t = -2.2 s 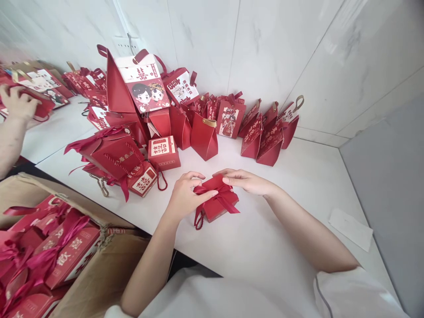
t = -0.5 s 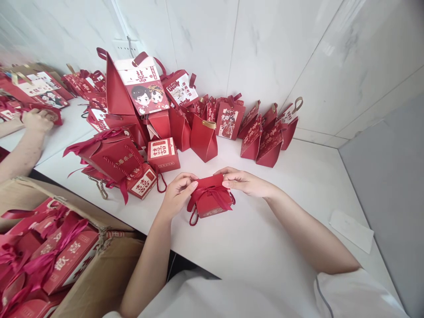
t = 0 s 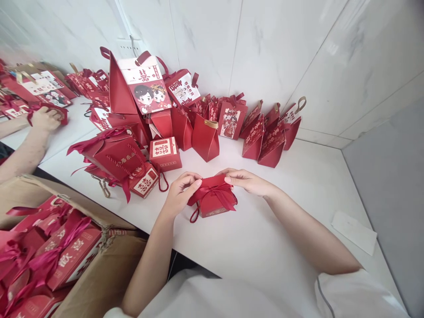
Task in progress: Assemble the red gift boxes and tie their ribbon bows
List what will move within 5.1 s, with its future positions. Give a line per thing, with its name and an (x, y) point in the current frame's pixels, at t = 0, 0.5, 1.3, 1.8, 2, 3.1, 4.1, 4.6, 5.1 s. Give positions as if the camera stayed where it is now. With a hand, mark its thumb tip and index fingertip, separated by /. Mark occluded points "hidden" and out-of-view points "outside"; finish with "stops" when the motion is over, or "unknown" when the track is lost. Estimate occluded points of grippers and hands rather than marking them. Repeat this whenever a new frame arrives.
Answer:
red gift box with ribbon bow and cord handles: (214, 196) (214, 193) (211, 195) (211, 197) (212, 196) (213, 188) (216, 200) (223, 204) (225, 206)
left hand: (200, 181)/(193, 193) (199, 179)/(191, 190) (194, 194)/(191, 205) (194, 185)/(195, 178) (205, 187)/(205, 183) (205, 180)/(205, 182) (202, 199)/(201, 186) (212, 210)/(221, 198) (217, 213)/(222, 203)
right hand: (225, 179)/(219, 186) (226, 177)/(225, 189) (217, 196)/(213, 195) (219, 201)/(206, 179) (223, 188)/(212, 172) (218, 215)/(211, 219) (234, 196)/(230, 191) (226, 186)/(233, 194) (223, 174)/(229, 189)

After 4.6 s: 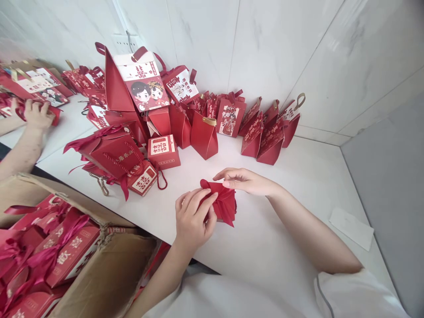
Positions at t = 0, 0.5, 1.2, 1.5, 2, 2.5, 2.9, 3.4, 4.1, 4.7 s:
red gift box with ribbon bow and cord handles: (221, 201) (222, 204) (219, 203) (219, 203) (217, 204) (216, 213) (217, 212) (217, 187) (216, 190) (212, 190)
left hand: (209, 208)/(218, 195) (214, 210)/(219, 201) (193, 191)/(193, 182) (206, 191)/(207, 187) (206, 179)/(208, 177) (204, 196)/(206, 186) (209, 240)/(204, 190) (219, 211)/(204, 196) (218, 211)/(209, 199) (214, 209)/(209, 203)
right hand: (224, 183)/(231, 191) (220, 172)/(227, 187) (234, 186)/(229, 183) (234, 197)/(232, 194) (229, 180)/(219, 186) (228, 201)/(216, 181) (233, 227)/(219, 175) (225, 199)/(224, 160) (225, 197)/(226, 158) (224, 197)/(224, 161)

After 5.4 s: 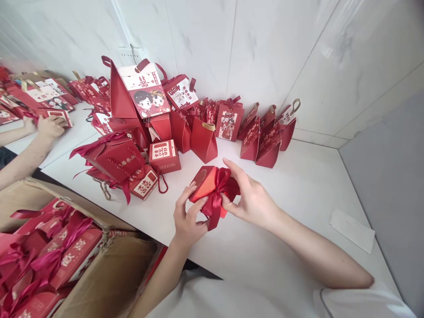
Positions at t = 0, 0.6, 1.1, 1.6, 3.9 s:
red gift box with ribbon bow and cord handles: (214, 191) (213, 190) (209, 191) (209, 193) (199, 173)
left hand: (212, 208)/(207, 200) (211, 211)/(200, 186) (167, 182)/(180, 184) (198, 206)/(192, 219) (183, 168)/(191, 166)
right hand: (226, 195)/(224, 161) (223, 193)/(224, 158) (229, 199)/(222, 169) (221, 213)/(213, 169) (212, 184)/(215, 165)

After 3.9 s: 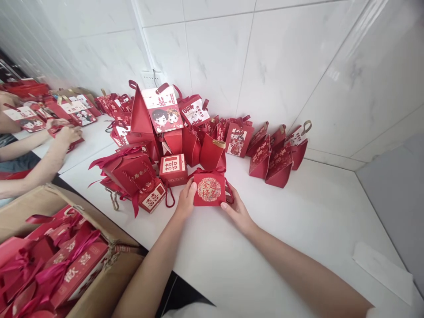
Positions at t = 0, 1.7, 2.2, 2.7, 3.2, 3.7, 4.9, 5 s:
red gift box with ribbon bow and cord handles: (209, 189) (215, 187) (239, 181) (245, 182) (248, 178) (248, 181) (252, 183) (254, 185)
right hand: (222, 202)/(225, 181) (229, 193)/(230, 180) (256, 188)/(254, 175) (260, 188)/(259, 177) (266, 193)/(269, 179) (262, 193)/(262, 177) unknown

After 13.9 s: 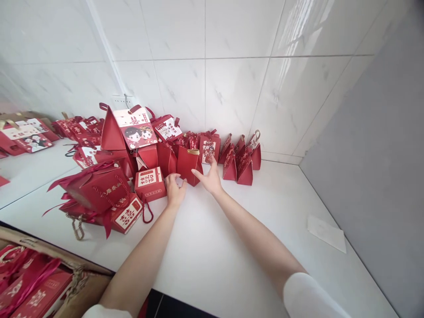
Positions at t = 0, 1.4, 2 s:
red triangular gift box with gold strap: (189, 165) (251, 173) (252, 174)
red box with white double-happiness label: (150, 184) (150, 184) (168, 183)
left hand: (184, 180)/(180, 176) (189, 183)/(191, 182) (177, 183)/(160, 168)
right hand: (194, 171)/(211, 157) (256, 165)/(265, 161) (274, 138)/(291, 127)

